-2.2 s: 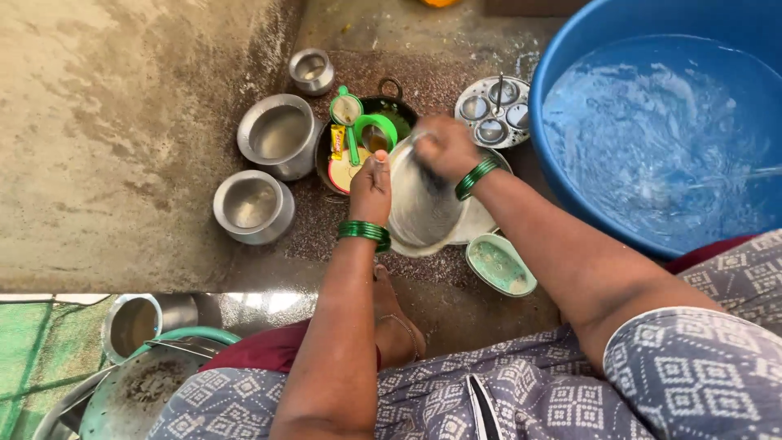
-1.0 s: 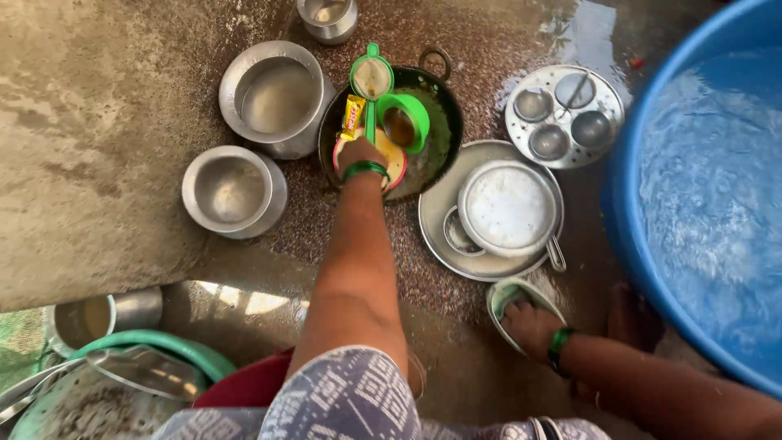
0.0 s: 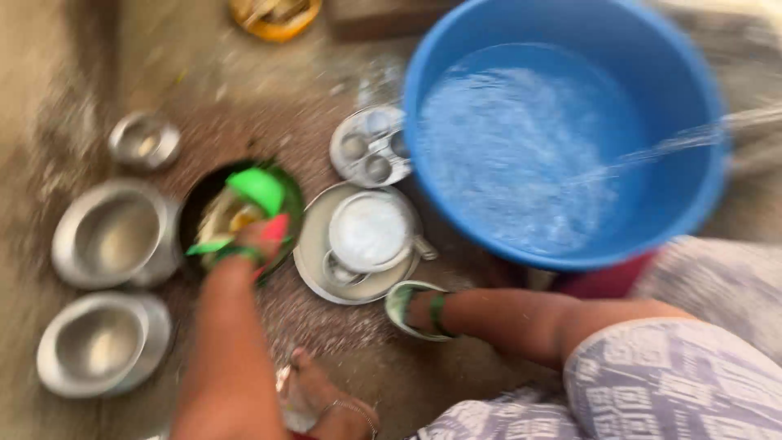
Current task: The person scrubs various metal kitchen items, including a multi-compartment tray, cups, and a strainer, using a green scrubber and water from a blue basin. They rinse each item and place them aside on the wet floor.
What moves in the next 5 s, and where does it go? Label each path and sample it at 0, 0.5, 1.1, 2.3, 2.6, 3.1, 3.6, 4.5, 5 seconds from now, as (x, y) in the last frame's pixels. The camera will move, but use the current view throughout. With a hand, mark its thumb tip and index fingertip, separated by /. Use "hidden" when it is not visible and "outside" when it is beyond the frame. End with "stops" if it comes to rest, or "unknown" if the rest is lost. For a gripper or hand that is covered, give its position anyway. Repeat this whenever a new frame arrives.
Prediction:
dark scrubbing pad: (336, 265) (250, 231) hidden (412, 305) (416, 306) (422, 311) (411, 298) (350, 240) (335, 241)
red and cream lid: (271, 232) (256, 236) (281, 265) (356, 250) (389, 228) stops
small steel cup: (246, 220) (246, 220) (246, 220) (246, 220) (246, 220) (251, 212) (255, 195) (319, 236) (330, 250)
left hand: (276, 237)/(270, 217) (219, 211)/(230, 192) (237, 243)/(266, 220) (328, 235)/(343, 236) (318, 223)/(308, 216) (284, 232)/(278, 229) (239, 208)/(247, 203) (282, 201)/(300, 201) (326, 215)/(344, 220)
right hand: (426, 326)/(420, 321) (290, 238)/(266, 213) (313, 147)/(325, 162) (427, 304)/(410, 304) (439, 329)/(424, 318) (448, 326)/(433, 316) (406, 299)/(418, 296) (334, 199)/(333, 213) (337, 272)/(334, 262)

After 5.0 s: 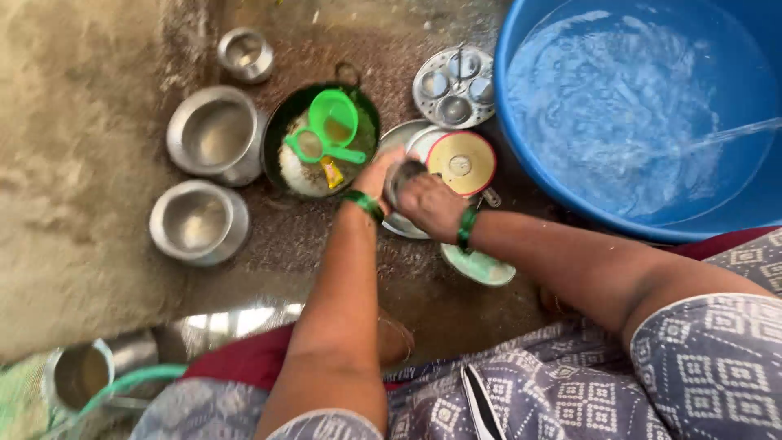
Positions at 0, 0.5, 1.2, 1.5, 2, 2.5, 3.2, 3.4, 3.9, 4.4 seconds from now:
dark scrubbing pad: (409, 175) (453, 142) (435, 151) (423, 156) (394, 169) (384, 180) (467, 264) (473, 280) (476, 291) hidden
small steel cup: (402, 183) (471, 159) stops
green plastic bowl: (334, 117) (342, 122) (387, 124) (393, 154) (368, 149) (407, 170) (463, 193) stops
steel idli tray: (457, 88) (457, 88) (457, 88) (457, 88) (457, 88) (457, 88) (457, 88) (457, 88) (476, 101) (349, 133)
left hand: (401, 152)/(416, 159) (376, 154)/(375, 135) (352, 91)/(370, 100) (359, 101)/(370, 130) (326, 131)/(365, 117) (372, 134)/(394, 135) (432, 176)/(430, 169) (430, 150)/(422, 143) (445, 116)/(433, 119) (300, 124)/(312, 120)
right hand: (407, 205)/(405, 195) (450, 152)/(457, 142) (394, 98)/(374, 91) (390, 113)/(367, 107) (383, 144)/(400, 91) (382, 194)/(384, 155) (484, 274)/(477, 270) (488, 297)/(484, 293) (480, 300)/(484, 297) (445, 203)/(437, 194)

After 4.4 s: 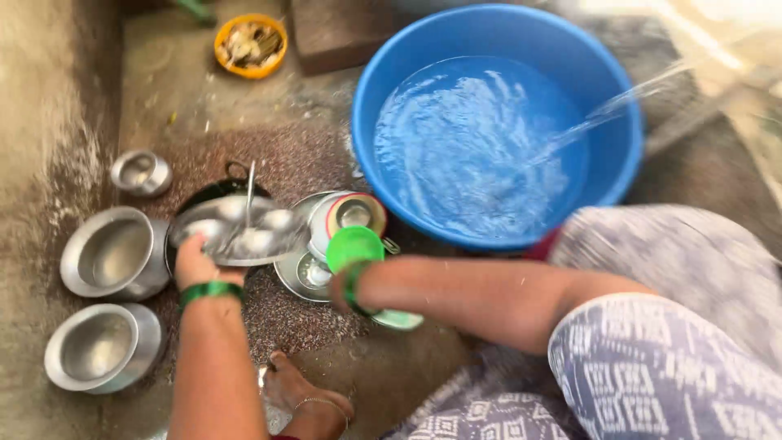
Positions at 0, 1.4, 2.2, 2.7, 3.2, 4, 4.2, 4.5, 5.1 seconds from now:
dark scrubbing pad: hidden (199, 302) (199, 302) (199, 302) (223, 305) (255, 251) (236, 268) (168, 265) (214, 298)
steel idli tray: (240, 230) (180, 279) (214, 262) (211, 246) (179, 275) (178, 277) (190, 272) (237, 251) (240, 255)
left hand: (202, 228)/(217, 220) (114, 310)/(127, 266) (154, 289)/(176, 249) (190, 238)/(220, 205) (171, 253)/(205, 216) (169, 254)/(201, 218) (173, 255)/(208, 216) (203, 238)/(237, 210) (202, 229)/(243, 211)
right hand: (352, 272)/(345, 264) outside (654, 99)/(650, 59) (341, 168)/(312, 128) (293, 261)/(279, 248) (299, 240)/(288, 205) (292, 252)/(279, 218) (251, 257)/(228, 226) (286, 263)/(259, 250)

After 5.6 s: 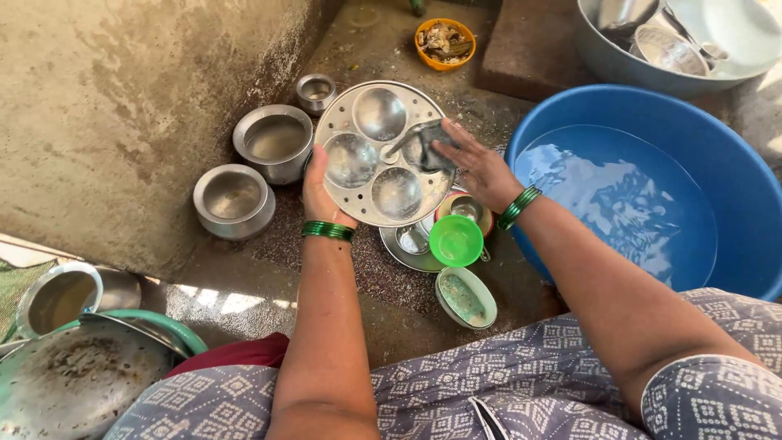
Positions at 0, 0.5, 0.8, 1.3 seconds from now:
dark scrubbing pad: (433, 145) (437, 151) (443, 141) (446, 186)
steel idli tray: (387, 154) (396, 165) (421, 184) (390, 158)
left hand: (319, 143)/(347, 130) (338, 144)/(366, 137) (362, 154)/(382, 153) (335, 150)/(356, 138)
right hand: (470, 180)/(443, 140) (449, 173)/(433, 135) (461, 172)/(449, 137) (458, 190)/(449, 176)

